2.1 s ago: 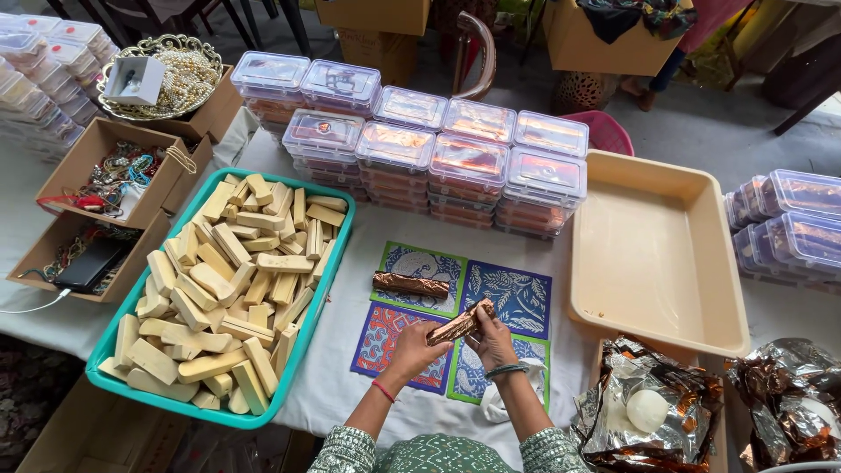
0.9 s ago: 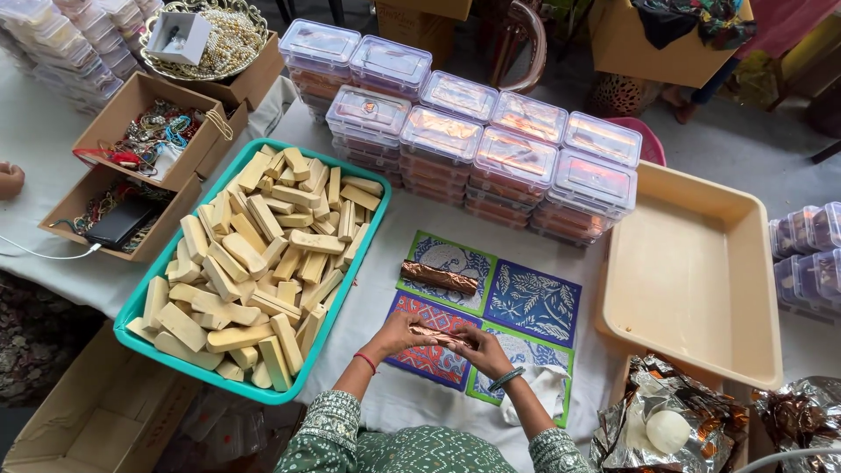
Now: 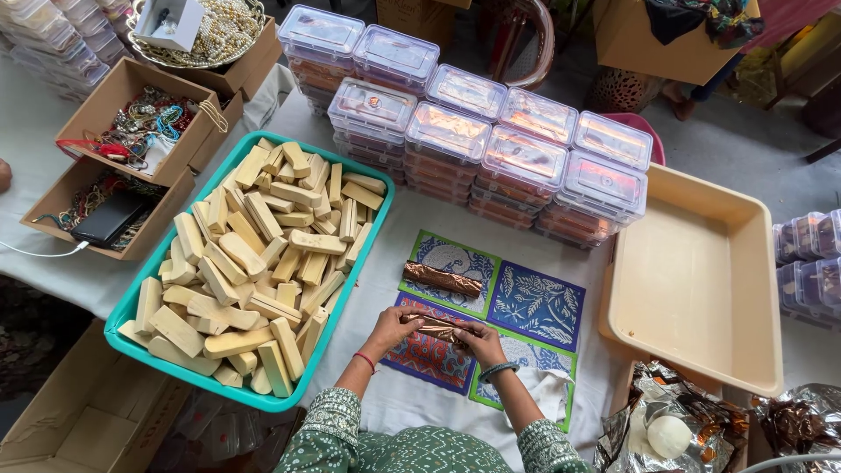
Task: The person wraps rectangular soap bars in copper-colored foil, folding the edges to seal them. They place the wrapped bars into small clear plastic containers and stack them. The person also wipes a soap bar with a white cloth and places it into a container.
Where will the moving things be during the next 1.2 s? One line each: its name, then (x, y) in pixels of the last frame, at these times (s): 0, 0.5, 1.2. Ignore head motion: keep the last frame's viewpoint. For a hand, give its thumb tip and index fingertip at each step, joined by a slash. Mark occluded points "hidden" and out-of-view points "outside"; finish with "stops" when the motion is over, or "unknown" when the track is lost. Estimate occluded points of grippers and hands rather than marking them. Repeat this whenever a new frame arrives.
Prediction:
copper foil-wrapped soap bar: (436, 326) (435, 314) (436, 304)
left hand: (424, 323)/(425, 312) (425, 317)/(419, 308) (425, 297)/(405, 281)
right hand: (457, 329)/(454, 324) (450, 324)/(451, 317) (449, 308)/(463, 310)

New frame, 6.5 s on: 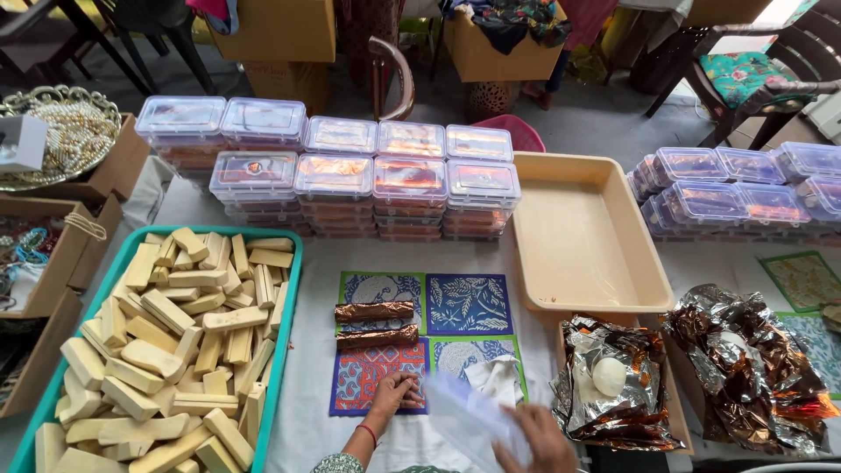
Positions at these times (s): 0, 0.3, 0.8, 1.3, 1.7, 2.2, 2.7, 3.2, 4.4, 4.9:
clear plastic container with hinged lid: (473, 418) (476, 333) (450, 344) (449, 347) (458, 336) (470, 345) (468, 346) (470, 341) (459, 318) (457, 315)
white cloth: (495, 380) (495, 380) (495, 380) (495, 380) (495, 380) (495, 380) (495, 380) (506, 372) (504, 361) (504, 361)
left hand: (410, 376)/(418, 375) (407, 348)/(427, 354) (435, 349)/(427, 330) (433, 349)/(422, 324) (438, 329)/(429, 315) (471, 386)/(448, 330) (426, 318)/(427, 312) (414, 300)/(422, 296) (375, 367)/(380, 370) (364, 385)/(372, 388)
right hand: (491, 434)/(498, 395) (499, 364)/(504, 354) (474, 367)/(475, 361) (479, 319)/(473, 313) (484, 321)/(486, 318) (492, 338)/(494, 337) (488, 337)/(489, 333) (506, 386)/(506, 374) (468, 316)/(470, 309) (379, 301)/(378, 292)

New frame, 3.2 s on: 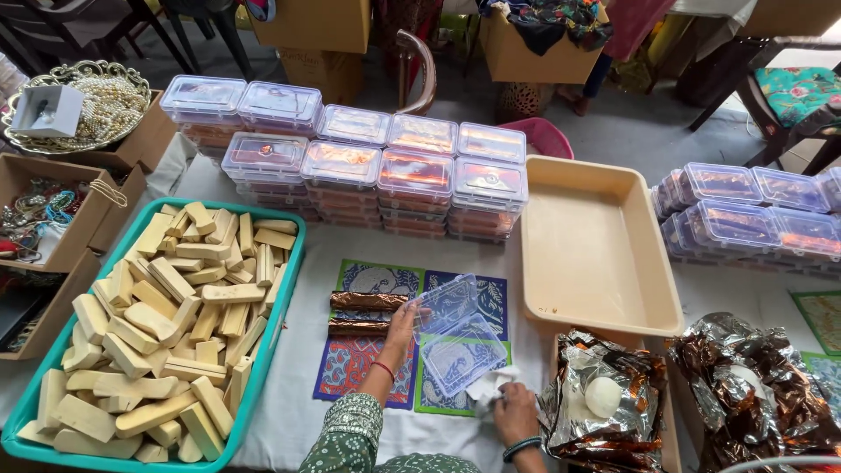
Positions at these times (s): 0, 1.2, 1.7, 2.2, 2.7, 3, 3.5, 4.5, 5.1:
copper foil-wrapped soap bar: (369, 301) (369, 301) (363, 299) (366, 303) (365, 303) (404, 295) (444, 314) stops
clear plastic container with hinged lid: (461, 351) (452, 326) stops
left hand: (414, 303)/(424, 300) (369, 365)/(375, 368) (357, 380)/(364, 385) (342, 386)/(350, 389) (344, 368)/(352, 371) (364, 354)/(370, 358) (429, 377)/(425, 347) (427, 339)/(424, 310) (427, 344)/(417, 315)
right hand: (499, 402)/(501, 390) (466, 326)/(469, 319) (380, 300)/(380, 290) (379, 306)/(386, 296) (377, 311)/(381, 300) (420, 306)/(423, 296) (457, 321)/(458, 310) (453, 323)/(454, 312) (449, 325)/(447, 314)

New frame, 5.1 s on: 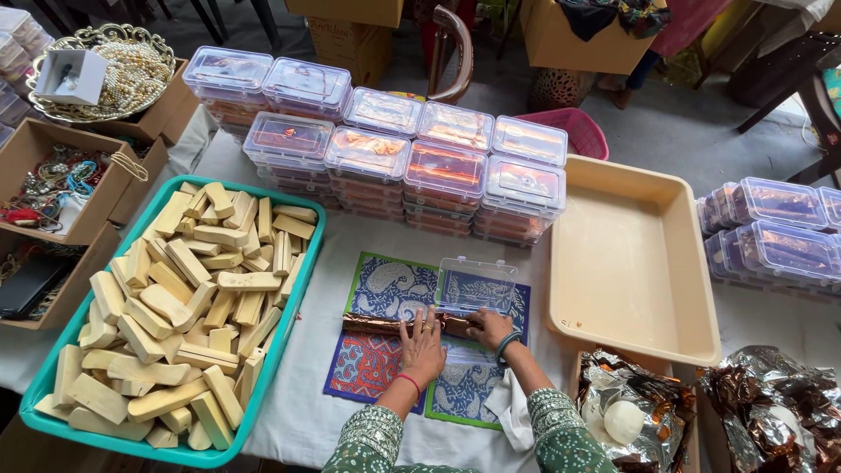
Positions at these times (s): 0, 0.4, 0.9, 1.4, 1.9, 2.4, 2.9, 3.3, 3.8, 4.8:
copper foil-wrapped soap bar: (380, 325) (380, 325) (380, 325) (380, 325) (380, 325) (380, 325) (380, 325) (380, 325) (388, 326) (459, 328)
left hand: (444, 349)/(436, 318) (449, 345)/(448, 315) (442, 344)/(442, 313) (442, 342)/(435, 315) (448, 348)/(439, 325) (450, 351)/(437, 324) (455, 365)/(448, 342) (385, 368)/(382, 353) (367, 384)/(366, 371) (385, 346)/(382, 334)
right hand: (468, 331)/(467, 318) (469, 329)/(467, 318) (499, 354)/(506, 335) (489, 339)/(501, 327) (494, 336)/(502, 319) (494, 340)/(500, 324) (477, 348)/(483, 325) (426, 335)/(424, 325) (397, 334)/(395, 320) (470, 340)/(470, 326)

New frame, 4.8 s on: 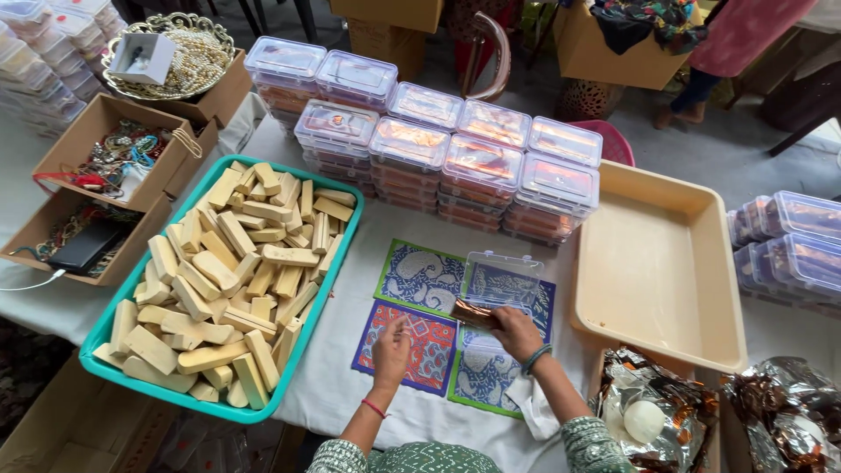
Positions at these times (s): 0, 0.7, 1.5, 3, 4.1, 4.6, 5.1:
copper foil-wrapped soap bar: (481, 315) (489, 328) stops
left hand: (407, 329)/(405, 317) (464, 359)/(464, 334) (467, 366)/(466, 329) (465, 362)/(462, 336) (461, 357)/(458, 338) (455, 354)/(459, 338) (451, 360)/(458, 340)
right hand: (490, 330)/(491, 316) (500, 338)/(494, 326) (522, 336)/(520, 321) (517, 346)/(521, 335) (470, 339)/(472, 327) (470, 339)/(471, 326) (467, 337)/(465, 322)

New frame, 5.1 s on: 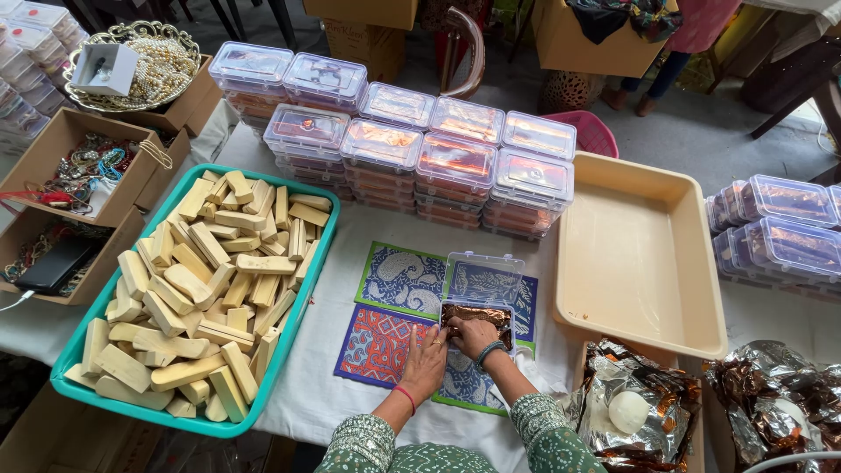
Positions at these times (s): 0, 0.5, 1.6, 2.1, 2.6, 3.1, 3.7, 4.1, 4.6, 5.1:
left hand: (438, 361)/(444, 340) (440, 363)/(443, 336) (435, 330)/(433, 315) (445, 341)/(450, 318) (449, 343)/(448, 321) (447, 336)/(450, 319) (441, 334)/(448, 317) (444, 335)/(449, 328) stops
right hand: (453, 337)/(451, 322) (465, 339)/(465, 323) (518, 309)/(513, 298) (511, 348)/(500, 330) (509, 351)/(500, 335) (499, 346)/(499, 337) stops

